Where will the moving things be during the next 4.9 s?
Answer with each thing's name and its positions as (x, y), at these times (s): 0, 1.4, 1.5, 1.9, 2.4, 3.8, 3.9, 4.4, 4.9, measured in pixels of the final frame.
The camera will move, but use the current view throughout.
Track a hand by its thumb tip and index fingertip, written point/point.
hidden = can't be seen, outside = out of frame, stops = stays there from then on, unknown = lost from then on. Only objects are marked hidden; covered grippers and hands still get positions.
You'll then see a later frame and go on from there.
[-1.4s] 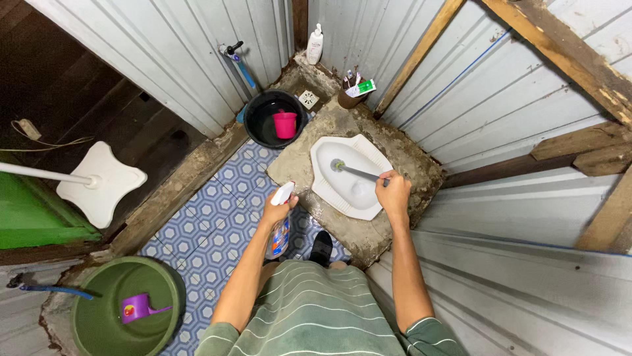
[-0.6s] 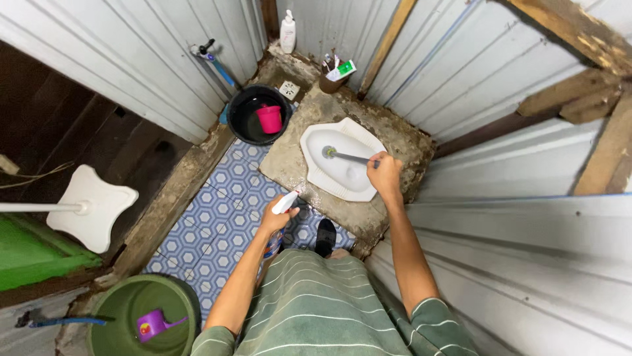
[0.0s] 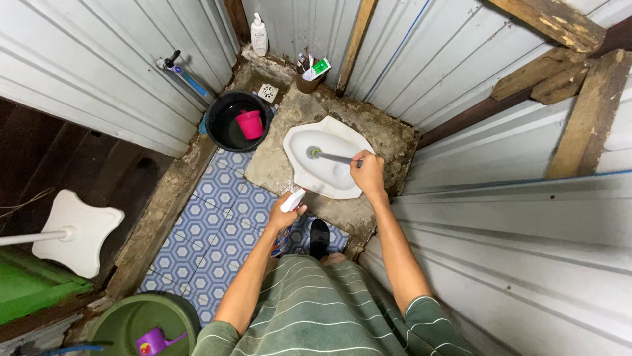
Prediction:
spray bottle with white trigger head: (286, 222) (301, 220) (305, 217) (310, 215) (312, 215) (318, 215) (318, 215) (306, 220) (312, 223)
left hand: (306, 207)/(298, 201) (321, 204)/(314, 197) (324, 203)/(317, 195) (331, 205)/(322, 198) (332, 205)/(323, 201) (342, 201)/(338, 191) (342, 201)/(337, 192) (328, 204)/(328, 192) (335, 211)/(330, 200)

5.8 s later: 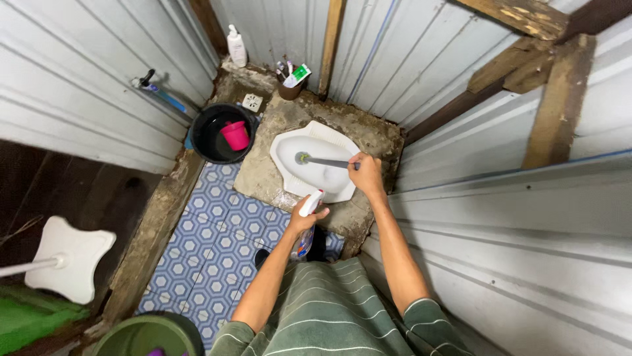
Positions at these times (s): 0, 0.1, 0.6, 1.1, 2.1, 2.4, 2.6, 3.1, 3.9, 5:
spray bottle with white trigger head: (306, 224) (303, 222) (260, 238) (233, 256) (227, 263) (244, 255) (252, 253) (257, 250) (259, 246) (250, 247)
grey long-handled toilet brush: (328, 162) (327, 163) (316, 185) (295, 193) (291, 204) (300, 202) (306, 190) (309, 198) (313, 191) (299, 187)
left hand: (328, 212)/(321, 200) (323, 213)/(317, 199) (280, 231)/(272, 221) (254, 250)/(249, 239) (245, 252)/(240, 242) (259, 243)/(255, 234) (267, 241)/(263, 231) (272, 236)/(267, 226) (274, 231)/(269, 223) (265, 233)/(259, 226)
right hand: (350, 163)/(351, 160) (351, 166)/(352, 162) (335, 215)/(335, 217) (301, 229)/(306, 223) (300, 237)/(306, 240) (312, 234)/(314, 232) (313, 228)/(319, 230) (317, 231)/(322, 229) (315, 228)/(320, 227) (307, 226)/(311, 222)

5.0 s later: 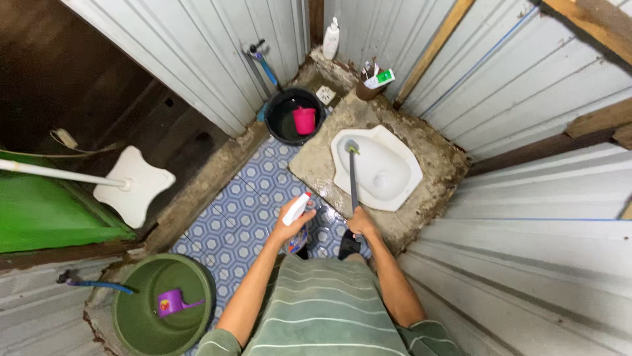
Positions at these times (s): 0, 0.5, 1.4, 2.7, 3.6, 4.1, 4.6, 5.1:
spray bottle with white trigger head: (296, 222) (304, 220) (315, 222) (321, 222) (320, 223) (318, 222) (314, 225) (301, 230)
grey long-handled toilet brush: (354, 181) (355, 193) (377, 189) (384, 203) (369, 192) (371, 197) (365, 195) (359, 188)
left hand: (314, 213)/(310, 205) (323, 215)/(319, 206) (335, 216)/(332, 209) (343, 218)/(338, 210) (341, 220)/(338, 211) (340, 219)/(336, 210) (333, 220)/(329, 212) (321, 227)/(319, 219)
right hand: (350, 220)/(355, 218) (351, 230)/(356, 228) (366, 227)/(368, 228) (375, 237)/(376, 240) (381, 228)/(377, 228) (387, 233)/(383, 232) (371, 231)/(371, 227) (349, 231)/(354, 225)

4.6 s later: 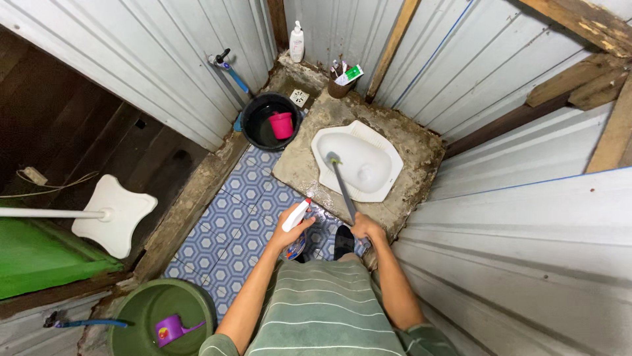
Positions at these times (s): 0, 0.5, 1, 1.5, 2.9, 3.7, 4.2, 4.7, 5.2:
spray bottle with white trigger head: (295, 226) (283, 233) (264, 234) (263, 232) (272, 236) (279, 233) (284, 231) (285, 227) (295, 219)
grey long-handled toilet brush: (345, 191) (338, 185) (330, 190) (333, 197) (334, 193) (334, 204) (335, 201) (356, 210) (360, 199)
left hand: (314, 219)/(309, 212) (303, 228)/(300, 219) (284, 234)/(282, 224) (283, 234)/(282, 224) (290, 241)/(290, 232) (299, 236)/(299, 227) (302, 234)/(302, 225) (303, 232)/(303, 222) (313, 222)/(312, 212)
right hand: (354, 226)/(355, 221) (334, 228)/(339, 222) (325, 232)/(331, 226) (325, 234)/(335, 223) (317, 229)/(332, 221) (327, 244)/(337, 233) (329, 241)/(338, 233) (343, 240)/(350, 244) (348, 231)/(354, 231)

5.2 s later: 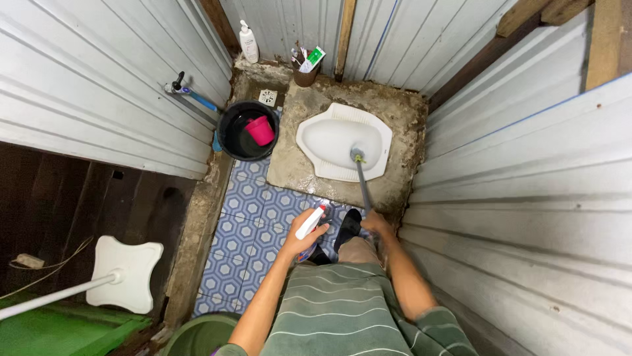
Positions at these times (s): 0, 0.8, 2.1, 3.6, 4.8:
spray bottle with white trigger head: (308, 230) (321, 199) (282, 182) (324, 224) (333, 227)
grey long-handled toilet brush: (363, 186) (372, 162) (340, 153) (359, 163) (403, 170)
left hand: (327, 227)/(323, 218) (340, 193)/(335, 186) (301, 185)/(300, 176) (345, 220)/(340, 211) (353, 223)/(347, 214)
right hand: (362, 221)/(367, 219) (385, 184)/(386, 177) (344, 194)/(344, 194) (372, 199)/(371, 196) (407, 197)/(407, 190)

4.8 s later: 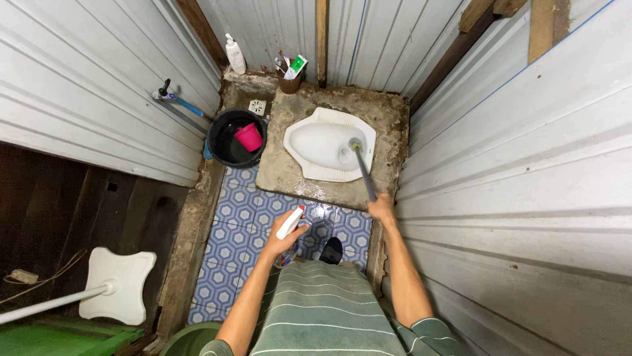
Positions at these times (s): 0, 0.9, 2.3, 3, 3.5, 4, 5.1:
spray bottle with white trigger head: (288, 231) (291, 224) (215, 189) (212, 182) (217, 168) (228, 163) (207, 131)
grey long-handled toilet brush: (365, 173) (363, 184) (313, 176) (307, 163) (303, 154) (313, 149) (291, 139)
left hand: (308, 227)/(303, 218) (311, 221)/(308, 211) (234, 195)/(237, 184) (228, 189)/(232, 178) (232, 176)/(235, 167) (246, 165)/(248, 156) (223, 139)/(224, 132)
right hand: (370, 200)/(371, 192) (366, 220)/(362, 214) (302, 207)/(310, 202) (303, 185)/(313, 181) (297, 179)/(297, 178) (304, 184)/(313, 177) (288, 161)/(286, 159)

